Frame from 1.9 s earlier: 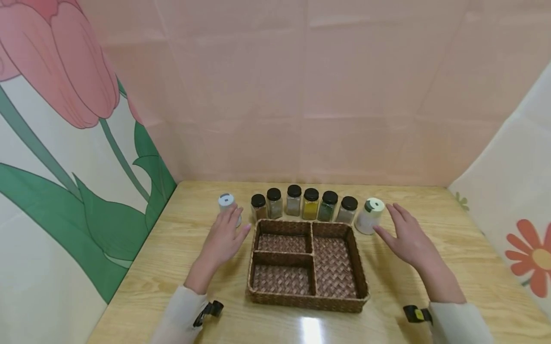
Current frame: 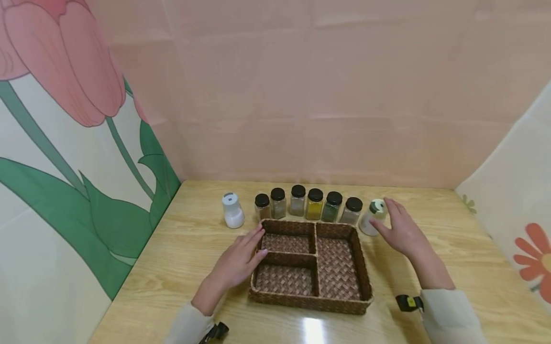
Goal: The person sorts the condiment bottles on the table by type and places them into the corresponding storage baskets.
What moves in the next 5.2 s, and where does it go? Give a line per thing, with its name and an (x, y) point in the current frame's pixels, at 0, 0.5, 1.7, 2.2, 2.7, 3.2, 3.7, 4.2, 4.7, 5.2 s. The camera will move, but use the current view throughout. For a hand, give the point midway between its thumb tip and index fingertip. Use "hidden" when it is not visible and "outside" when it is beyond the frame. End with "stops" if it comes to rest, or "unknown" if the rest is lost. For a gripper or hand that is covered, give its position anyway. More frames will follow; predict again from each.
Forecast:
right hand: (392, 206) (388, 205) (388, 209) (388, 211) (388, 213) (393, 212) (393, 213) (392, 214) (387, 215) (380, 219)

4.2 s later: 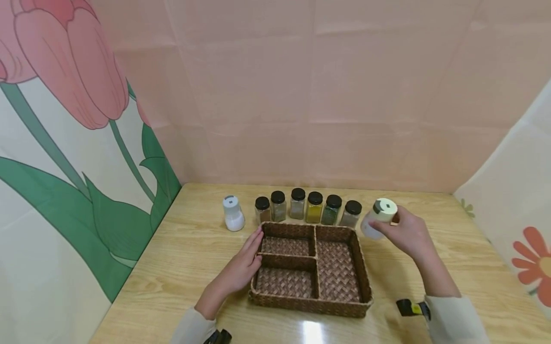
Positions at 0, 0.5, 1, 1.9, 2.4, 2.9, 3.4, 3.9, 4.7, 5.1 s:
glass shaker with pale green lid: (379, 219) (375, 220) (366, 224) (351, 230) (346, 233) (341, 237) (337, 240) (336, 241) stops
right hand: (391, 216) (386, 218) (379, 222) (363, 227) (356, 230) (352, 231) (349, 235) (349, 239) stops

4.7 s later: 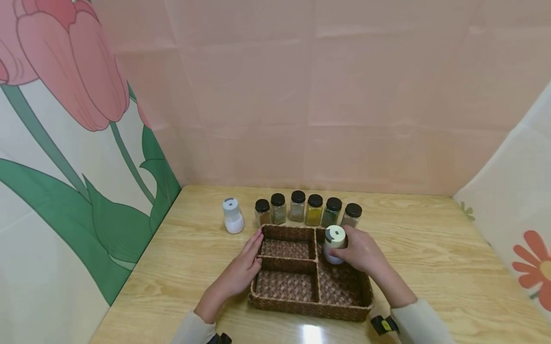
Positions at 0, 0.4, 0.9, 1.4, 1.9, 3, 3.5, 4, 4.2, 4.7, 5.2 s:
right hand: (347, 245) (347, 245) (348, 245) (349, 245) (348, 236) (369, 216) (374, 214) (370, 213) (368, 213) stops

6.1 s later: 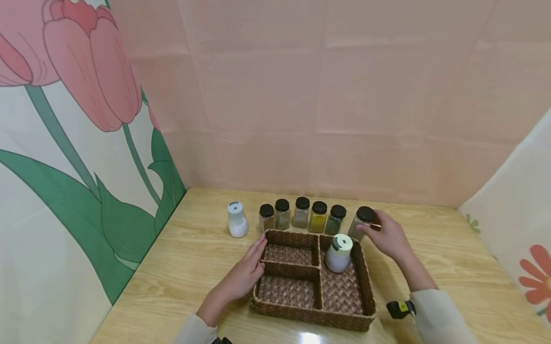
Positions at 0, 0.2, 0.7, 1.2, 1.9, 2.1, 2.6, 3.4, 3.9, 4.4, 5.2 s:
black-lidded jar of gray spice: (361, 224) (362, 222) (365, 218) (361, 219) (340, 223) (334, 225) (323, 228) (301, 232) (290, 234) (285, 238) (280, 241)
right hand: (376, 218) (377, 216) (380, 213) (376, 213) (353, 218) (348, 219) (336, 221) (316, 225) (304, 226) (298, 233) (292, 239)

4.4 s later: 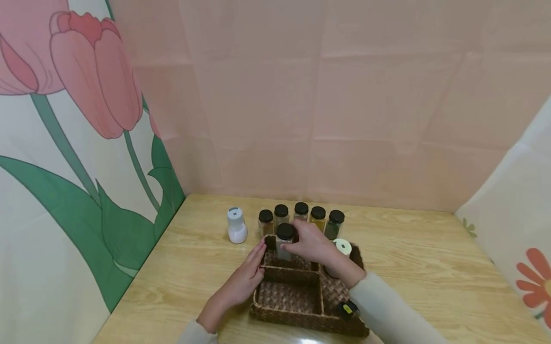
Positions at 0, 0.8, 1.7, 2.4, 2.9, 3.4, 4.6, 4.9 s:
black-lidded jar of gray spice: (285, 242) (280, 245) (277, 249) stops
right hand: (297, 237) (291, 243) (290, 250) (287, 250) (286, 250) (286, 250) (301, 236) (311, 228)

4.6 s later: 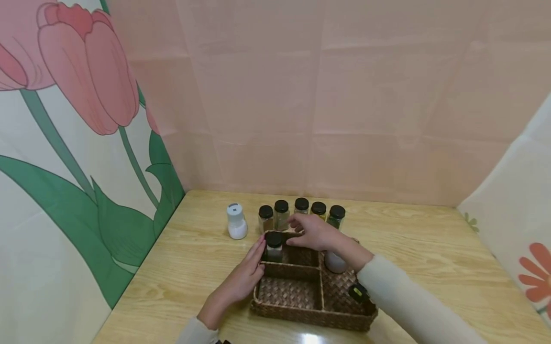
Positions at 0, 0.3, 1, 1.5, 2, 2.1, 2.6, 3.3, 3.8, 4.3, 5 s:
right hand: (301, 232) (311, 224) (337, 215) (348, 214) (356, 212) (356, 213) (352, 217) (352, 221) (353, 220) (357, 212) (355, 209)

